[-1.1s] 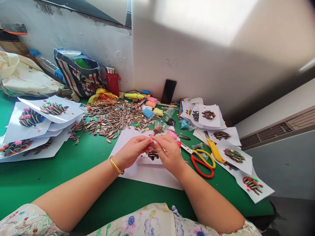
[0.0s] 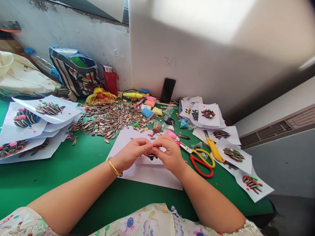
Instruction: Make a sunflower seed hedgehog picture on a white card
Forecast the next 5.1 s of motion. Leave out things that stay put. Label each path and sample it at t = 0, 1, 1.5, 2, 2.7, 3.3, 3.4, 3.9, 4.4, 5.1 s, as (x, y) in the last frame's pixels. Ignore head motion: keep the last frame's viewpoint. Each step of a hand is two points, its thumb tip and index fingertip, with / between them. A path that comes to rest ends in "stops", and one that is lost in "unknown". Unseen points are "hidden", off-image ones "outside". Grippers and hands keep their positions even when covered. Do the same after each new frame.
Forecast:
left hand: (154, 144)/(150, 152) (154, 144)/(151, 152) (153, 142)/(152, 151) (154, 144)/(152, 151) (151, 139)/(151, 143) (150, 142)/(149, 146) stops
right hand: (151, 148)/(150, 149) (149, 148)/(150, 149) (153, 146)/(151, 145) (153, 146)/(151, 146) (163, 147)/(163, 147) (160, 148)/(159, 148) (160, 147)/(159, 149) (159, 148)/(158, 148) (159, 147)/(158, 149) (163, 135)/(160, 134)

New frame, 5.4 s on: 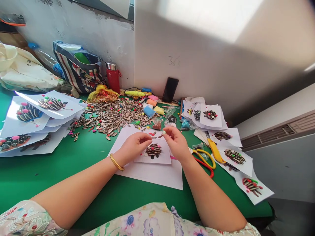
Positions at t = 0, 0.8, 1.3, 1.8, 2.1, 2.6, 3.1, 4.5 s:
small light green clay piece: (164, 133) (163, 134) (163, 134) (160, 135) (160, 138) (154, 143) stops
left hand: (153, 141)/(153, 141) (143, 128)/(140, 128) (140, 129)/(140, 130) (138, 134)/(140, 133) (138, 133)/(141, 131) (154, 144)/(156, 141) stops
right hand: (164, 135)/(163, 131) (164, 134)/(165, 135) (163, 135)/(164, 135) (159, 137)/(160, 135) (160, 136)/(159, 140) (156, 140)/(153, 148) (155, 141)/(153, 147) (156, 146)/(156, 146)

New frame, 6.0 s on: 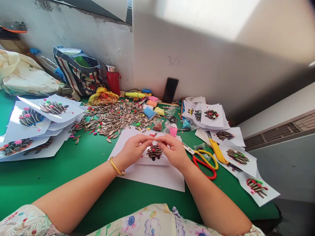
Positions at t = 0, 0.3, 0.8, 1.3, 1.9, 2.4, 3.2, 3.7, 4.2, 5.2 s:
left hand: (153, 142)/(155, 141) (154, 144)/(152, 145) (153, 143)/(151, 143) (152, 140)/(154, 140) (152, 138)/(152, 142) (151, 137)/(150, 143) (151, 136)/(152, 139) (152, 139)/(151, 140) (152, 142)/(153, 142) (151, 143)/(149, 144)
right hand: (158, 143)/(154, 141) (156, 146)/(158, 149) (156, 145)/(158, 146) (159, 143)/(155, 139) (158, 143)/(157, 143) (157, 144)/(159, 146) (161, 139)/(157, 142) (158, 142)/(158, 141) (157, 144)/(156, 143) (157, 143)/(156, 145)

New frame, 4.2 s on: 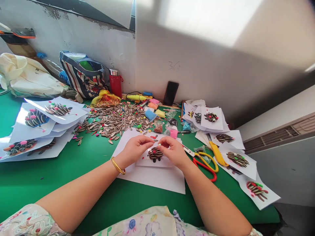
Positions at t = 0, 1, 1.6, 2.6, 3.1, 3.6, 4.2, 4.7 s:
left hand: (153, 143)/(154, 144) (153, 145)/(150, 145) (147, 148)/(150, 150) (148, 148)/(149, 152) (148, 148)/(149, 149) (157, 145)/(152, 153) (152, 146)/(156, 145) (154, 148)/(159, 145)

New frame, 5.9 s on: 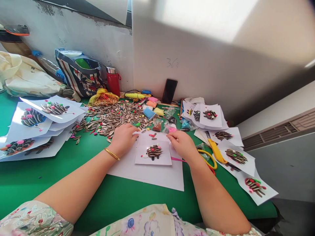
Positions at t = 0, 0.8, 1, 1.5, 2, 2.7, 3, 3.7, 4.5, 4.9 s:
bag of bright pink clay: (172, 130) (172, 130) (172, 130) (172, 130) (173, 132) (167, 133) (159, 139) (156, 141) (156, 143) (170, 132)
left hand: (138, 134)/(139, 132) (144, 138)/(144, 139) (145, 140)/(145, 141) (145, 139)/(147, 139) (146, 140)/(145, 142) (145, 140)/(147, 139) (148, 139)/(149, 136) (152, 143)/(152, 141) (150, 141)/(149, 142) (150, 137)/(148, 137)
right hand: (170, 136)/(166, 138) (174, 144)/(177, 141) (174, 145)/(178, 144) (173, 138)/(175, 139) (174, 134)/(174, 129) (167, 136)/(166, 131) (160, 142)/(157, 136) (157, 145)/(154, 140) (157, 145)/(154, 141) (170, 133)/(169, 129)

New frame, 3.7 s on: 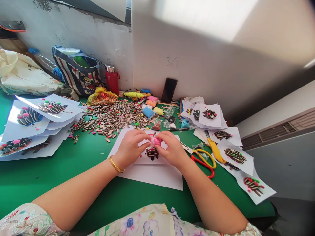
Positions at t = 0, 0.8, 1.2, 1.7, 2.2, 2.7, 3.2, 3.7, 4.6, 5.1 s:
white card with seed hedgehog: (153, 153) (153, 153) (153, 153) (153, 153) (153, 153) (153, 153) (153, 151) (150, 147) stops
bag of bright pink clay: (156, 141) (155, 142) (170, 132) stops
left hand: (152, 142)/(151, 140) (149, 140)/(148, 142) (150, 137)/(148, 137) (156, 144)/(157, 147) (152, 138)/(156, 140) (146, 132)/(149, 136) (141, 140)/(143, 141) (136, 137)/(137, 140) stops
right hand: (156, 145)/(154, 139) (157, 145)/(154, 141) (170, 133)/(169, 129) (156, 147)/(151, 141) (161, 141)/(160, 141) (163, 139)/(160, 138) (165, 137)/(162, 136) (164, 137)/(161, 135) (159, 145)/(155, 146) (160, 146)/(156, 148)

